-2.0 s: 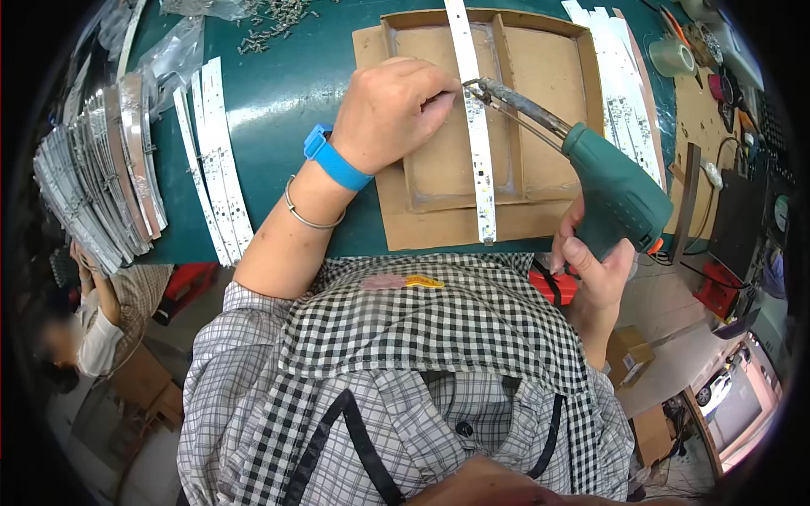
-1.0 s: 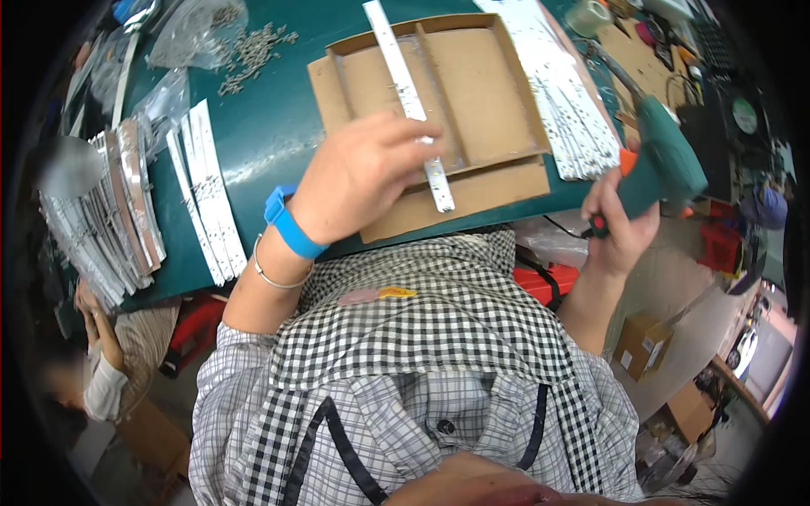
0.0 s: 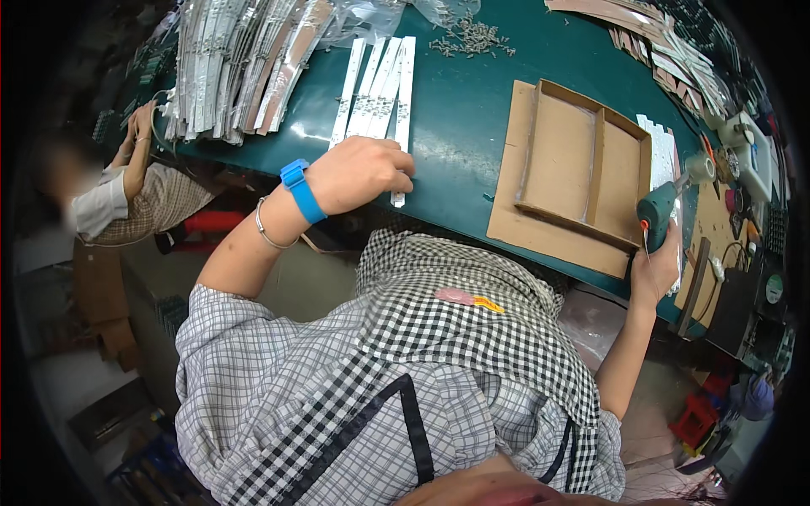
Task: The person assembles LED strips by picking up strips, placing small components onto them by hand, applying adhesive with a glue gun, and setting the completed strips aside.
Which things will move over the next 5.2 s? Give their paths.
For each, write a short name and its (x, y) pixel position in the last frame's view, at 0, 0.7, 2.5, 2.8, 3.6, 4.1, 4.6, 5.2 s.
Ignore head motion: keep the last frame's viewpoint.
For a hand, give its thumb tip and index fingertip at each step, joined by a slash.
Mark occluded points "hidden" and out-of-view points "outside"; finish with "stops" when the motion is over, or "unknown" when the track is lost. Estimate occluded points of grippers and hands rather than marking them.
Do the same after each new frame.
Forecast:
green soldering gun: (658, 206) (704, 247) (658, 198) (651, 193) (655, 205) (659, 219) (658, 228) (661, 253)
white LED strip: (405, 116) (391, 105) (371, 119) stops
small metal component: hidden hidden (577, 201) (590, 218) (556, 181) stops
left hand: (391, 184)/(403, 183) (385, 151)/(402, 144) (575, 204)/(565, 188) (582, 222)/(578, 207) (545, 179)/(553, 172) (544, 178)/(549, 171) (541, 180)/(549, 175) (540, 178)/(551, 178)
right hand: (651, 246)/(672, 217) (652, 256)/(683, 245) (603, 219)/(617, 203) (597, 224)/(624, 189) (605, 223)/(613, 215) (608, 239)/(625, 223) (612, 265)/(632, 232) (627, 292)/(642, 257)

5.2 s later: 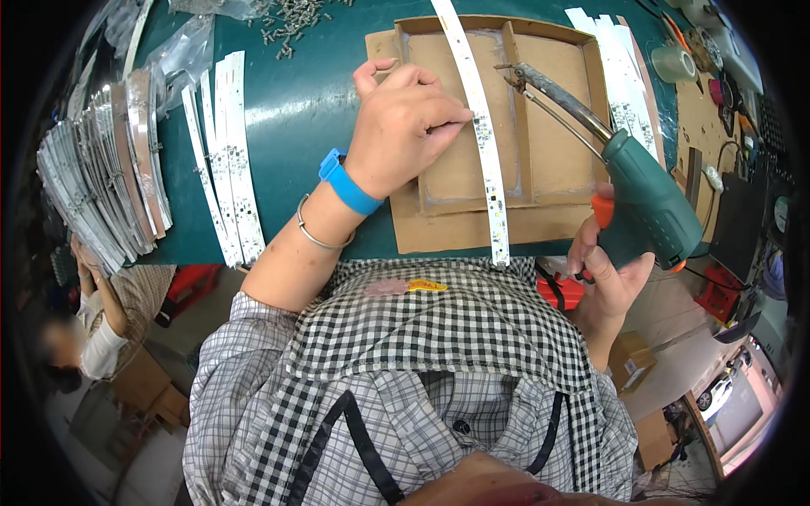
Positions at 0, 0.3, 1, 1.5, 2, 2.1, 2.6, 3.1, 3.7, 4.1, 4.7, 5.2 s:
green soldering gun: (635, 180) (621, 193) (621, 194) (619, 194) (611, 195) (609, 194) (619, 193) (623, 195) (622, 195) (585, 146) (592, 113) (577, 109)
white LED strip: (483, 124) (483, 124) (483, 124) (483, 124) (483, 124) (483, 124) (483, 124) (483, 124) (483, 124) (487, 111) (506, 98) (493, 96)
left hand: (453, 118)/(465, 117) (454, 119)/(456, 114) (458, 110)/(461, 100) (460, 105)/(460, 94) (451, 109)/(456, 99) (451, 110)/(459, 99) (460, 109)/(467, 100) (458, 112)/(460, 104) (461, 117)/(467, 105) (479, 104)/(463, 105) (495, 99)/(489, 102) (486, 97)/(493, 97)
right hand: (593, 243)/(612, 182) (590, 264)/(611, 198) (585, 265)/(608, 202) (587, 260)/(607, 200) (577, 262)/(598, 206) (572, 264)/(595, 206) (581, 261)/(605, 199) (584, 260)/(608, 200) (579, 266)/(599, 204) (519, 203)/(542, 169) (506, 154)/(527, 152) (490, 156)/(535, 117)

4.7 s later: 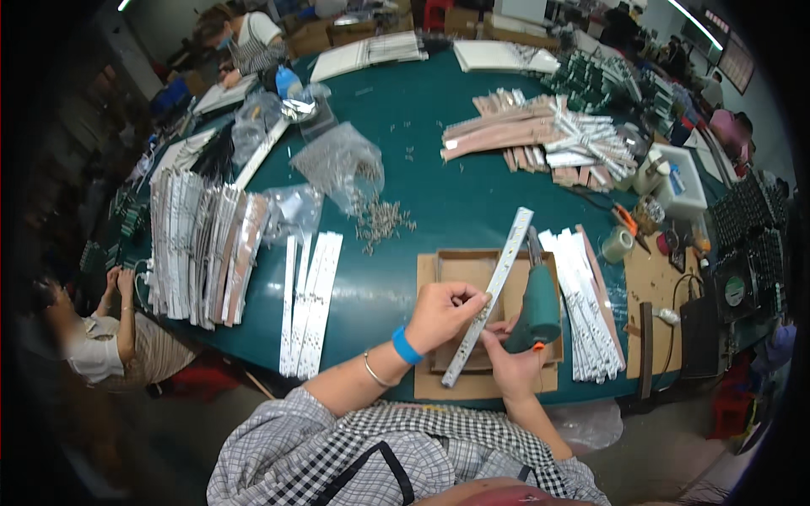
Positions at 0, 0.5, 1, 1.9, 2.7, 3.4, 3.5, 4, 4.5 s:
green soldering gun: (539, 297) (537, 298) (547, 304) (548, 304) (548, 309) (550, 308) (551, 307) (544, 307) (570, 345)
white LED strip: (491, 296) (485, 296) (485, 298) (490, 295) (489, 306) (484, 309) (484, 308) (481, 312) (481, 315)
left hand: (486, 297)/(484, 300) (481, 296)/(486, 296) (478, 299)/(484, 300) (481, 302)/(487, 301) (477, 311)/(480, 301) (476, 308)/(480, 309) (475, 307)/(478, 308) (472, 309)/(471, 303) (464, 307)/(469, 298)
right hand: (490, 328)/(503, 326) (483, 334)/(512, 308) (489, 334)/(512, 319) (497, 331)/(510, 328) (491, 343)/(512, 322) (494, 337)/(512, 325) (494, 335)/(511, 324) (498, 344)/(514, 327) (543, 390)/(561, 352)

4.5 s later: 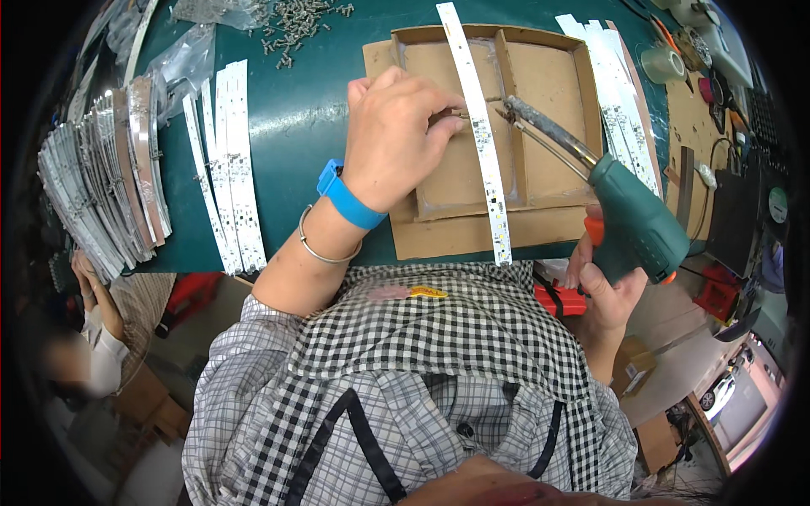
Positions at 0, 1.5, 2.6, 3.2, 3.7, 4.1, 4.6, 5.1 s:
green soldering gun: (623, 200) (631, 197) (614, 195) (643, 191) (623, 166) (660, 188) (666, 190) (719, 224)
white LED strip: (482, 129) (482, 129) (482, 129) (482, 129) (479, 132) (423, 109) (218, 183) hidden
left hand: (451, 120)/(459, 105) (457, 121)/(461, 114) (456, 120)/(459, 114) (451, 127)/(453, 121) (477, 166)/(466, 162) (423, 144)/(412, 146) (224, 185)/(226, 194) (263, 77)/(247, 65)
right hand: (584, 266)/(604, 203) (592, 266)/(608, 207) (578, 265)/(599, 209) (599, 263)/(615, 203) (552, 223)/(585, 165) (587, 237)/(621, 184) (598, 234)/(627, 177) (656, 219)/(696, 202)

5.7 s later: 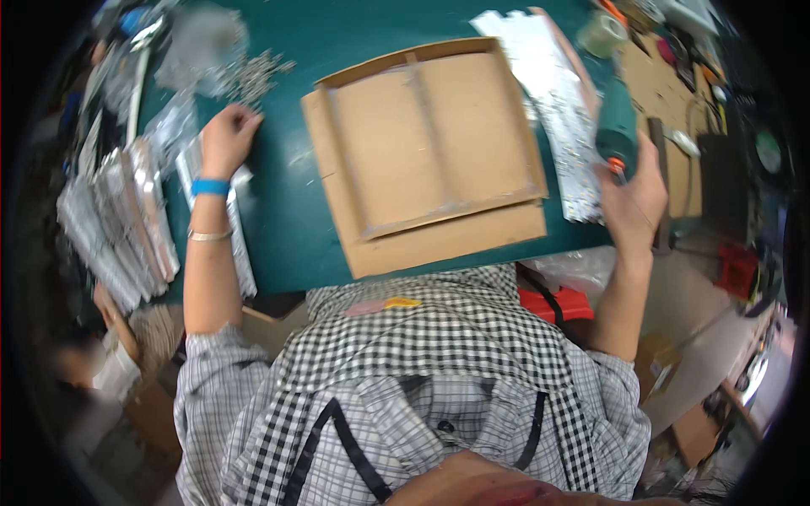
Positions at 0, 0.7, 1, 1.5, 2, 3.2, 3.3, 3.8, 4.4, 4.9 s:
green soldering gun: (616, 124) (643, 122) (627, 163) (542, 169) (535, 136) (551, 114) (562, 113) (559, 109) (567, 118) (545, 107)
white LED strip: hidden (560, 106) (495, 120) (430, 131) stops
small metal component: hidden hidden (338, 161) (419, 184) (452, 207) (448, 171) (437, 162) (441, 171) (452, 173) (445, 177)
left hand: (259, 118)/(250, 119) (281, 110)/(273, 103) (329, 163)/(328, 150) (415, 197)/(410, 178) (448, 216)/(442, 198) (437, 171)/(446, 158) (428, 166)/(440, 156) (428, 172)/(434, 159) (452, 180)/(448, 161) (433, 187)/(433, 170)
right hand: (607, 161)/(633, 128) (621, 164)/(645, 137) (545, 212)/(587, 166) (482, 215)/(515, 183) (458, 211)/(493, 144) (467, 184)/(509, 116) (476, 182)/(515, 118) (470, 179)/(512, 110) (456, 184)/(499, 116) (457, 176)/(497, 111)

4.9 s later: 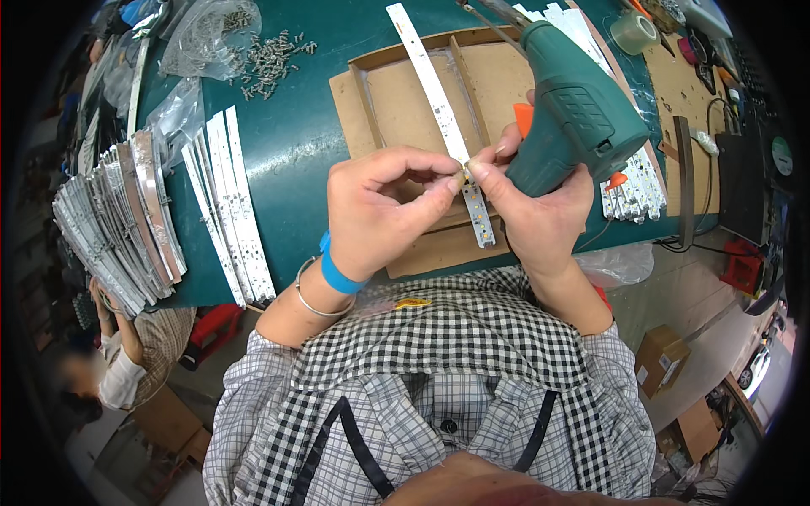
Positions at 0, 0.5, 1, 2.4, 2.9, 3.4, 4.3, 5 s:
green soldering gun: (572, 96) (602, 111) (608, 124) (606, 150) (699, 176) (665, 133) (687, 133) (573, 152)
white LED strip: (445, 119) (445, 119) (445, 119) (445, 119) (445, 119) (426, 114) (244, 197) (242, 207)
small metal component: (464, 170) (430, 110) (427, 108) (427, 108) hidden hidden hidden hidden
left hand: (450, 181)/(450, 163) (422, 111)/(420, 101) (416, 109)/(416, 99) (418, 111)/(420, 102) (407, 137)/(421, 111) (462, 264)/(480, 245) (292, 300)/(299, 289) (272, 301)/(287, 282)
right hand: (477, 169)/(520, 99) (519, 183)/(558, 121) (530, 191)/(565, 128) (566, 223)/(578, 164) (642, 242)/(656, 175) (628, 177)/(659, 153) (640, 173)/(663, 149) (490, 201)/(524, 155)

